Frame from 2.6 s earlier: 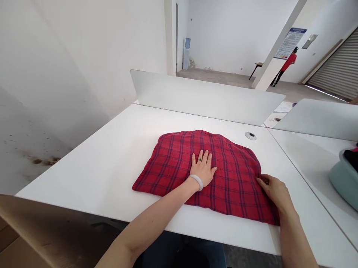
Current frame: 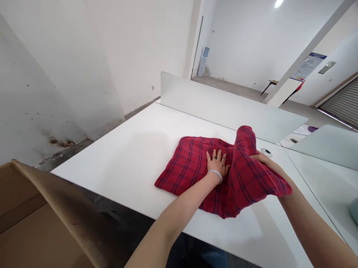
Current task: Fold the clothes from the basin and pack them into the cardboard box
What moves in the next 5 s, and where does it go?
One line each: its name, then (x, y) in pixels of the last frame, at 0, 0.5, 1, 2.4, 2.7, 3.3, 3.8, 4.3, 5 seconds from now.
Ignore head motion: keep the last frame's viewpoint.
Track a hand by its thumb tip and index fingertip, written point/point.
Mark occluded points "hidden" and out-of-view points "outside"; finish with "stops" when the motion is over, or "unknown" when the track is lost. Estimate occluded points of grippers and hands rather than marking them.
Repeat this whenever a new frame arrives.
red plaid shirt: (224, 173) (208, 169) (198, 174) (197, 174) (196, 173) (197, 175) (199, 174) (198, 174) (199, 170)
left hand: (230, 165)/(226, 155) (215, 202)/(217, 188) (193, 197)/(168, 174) (173, 181)/(178, 182) (176, 180)/(178, 178) (174, 182)/(184, 183) (174, 172)/(175, 162) (162, 180)/(164, 180) (165, 172)/(167, 168)
right hand: (248, 156)/(245, 154) (215, 148)/(216, 144) (185, 151)/(187, 145) (185, 140)/(186, 142) (184, 139)/(183, 141) (190, 138)/(188, 140) (188, 141)/(186, 143) (190, 136)/(190, 137) (198, 195)/(201, 195)

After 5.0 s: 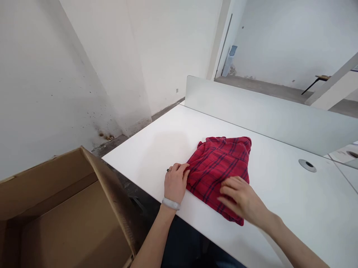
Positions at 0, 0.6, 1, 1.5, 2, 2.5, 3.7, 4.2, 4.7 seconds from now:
red plaid shirt: (220, 173) (223, 178) (228, 181) (229, 179) (232, 175) (234, 175) (234, 178) stops
left hand: (187, 170)/(189, 165) (189, 176)/(189, 178) (194, 183)/(201, 175) (221, 186)/(221, 170) (252, 223)/(255, 224) (251, 235)/(254, 228) (234, 211)/(238, 213) (247, 202)/(248, 192) (236, 196)/(231, 178)
right hand: (219, 197)/(222, 198) (247, 224)/(238, 223) (259, 236)/(258, 228) (264, 231)/(264, 234) (274, 228)/(275, 230) (281, 229)/(273, 227) (264, 227)/(256, 226) (260, 225)/(256, 227) (261, 227)/(257, 228)

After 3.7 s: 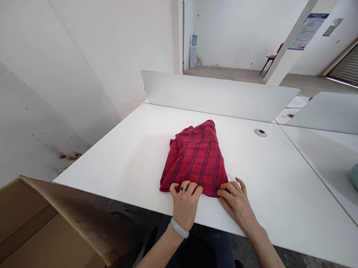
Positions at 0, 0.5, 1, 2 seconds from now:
red plaid shirt: (195, 161) (195, 162) (196, 162) (192, 178)
left hand: (197, 189)/(201, 190) (203, 178)/(206, 169) (197, 176)/(192, 161) (146, 203)/(140, 197)
right hand: (222, 194)/(217, 195) (219, 193)/(217, 196) (219, 194)/(218, 196) (215, 147)/(219, 147)

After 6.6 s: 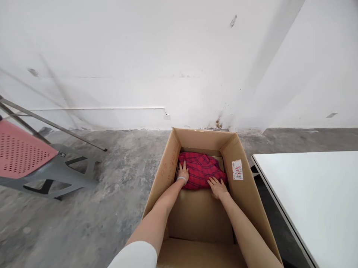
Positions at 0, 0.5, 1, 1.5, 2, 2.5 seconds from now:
red plaid shirt: (200, 170) (205, 171) (202, 174) (204, 174) (216, 179) (216, 179)
left hand: (188, 169)/(184, 161) (192, 170)/(187, 164) (189, 176)/(183, 171) (192, 169)/(184, 163) (235, 154)/(232, 145) unknown
right hand: (214, 194)/(207, 181) (222, 193)/(216, 179) (221, 194)/(214, 180) (225, 200)/(219, 190) (273, 215)/(260, 206) unknown

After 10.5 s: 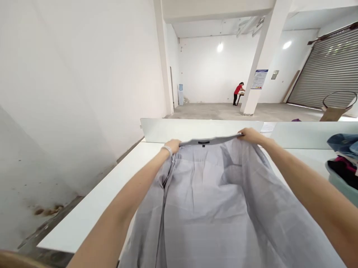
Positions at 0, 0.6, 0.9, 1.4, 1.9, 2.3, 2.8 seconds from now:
light gray button-up shirt: (207, 212) (204, 205) (207, 197) (209, 196) (210, 197) (210, 205) (212, 209)
left hand: (176, 147)/(181, 146) (183, 150)/(182, 150) (186, 143)/(185, 143) (188, 143)/(188, 143) (186, 146)/(181, 142) (154, 188)/(155, 182) (132, 203)/(136, 195)
right hand: (239, 137)/(237, 138) (227, 145)/(229, 149) (227, 141)/(227, 144) (224, 143)/(225, 144) (228, 150)/(229, 146) (267, 234)/(258, 210) (274, 245)/(264, 219)

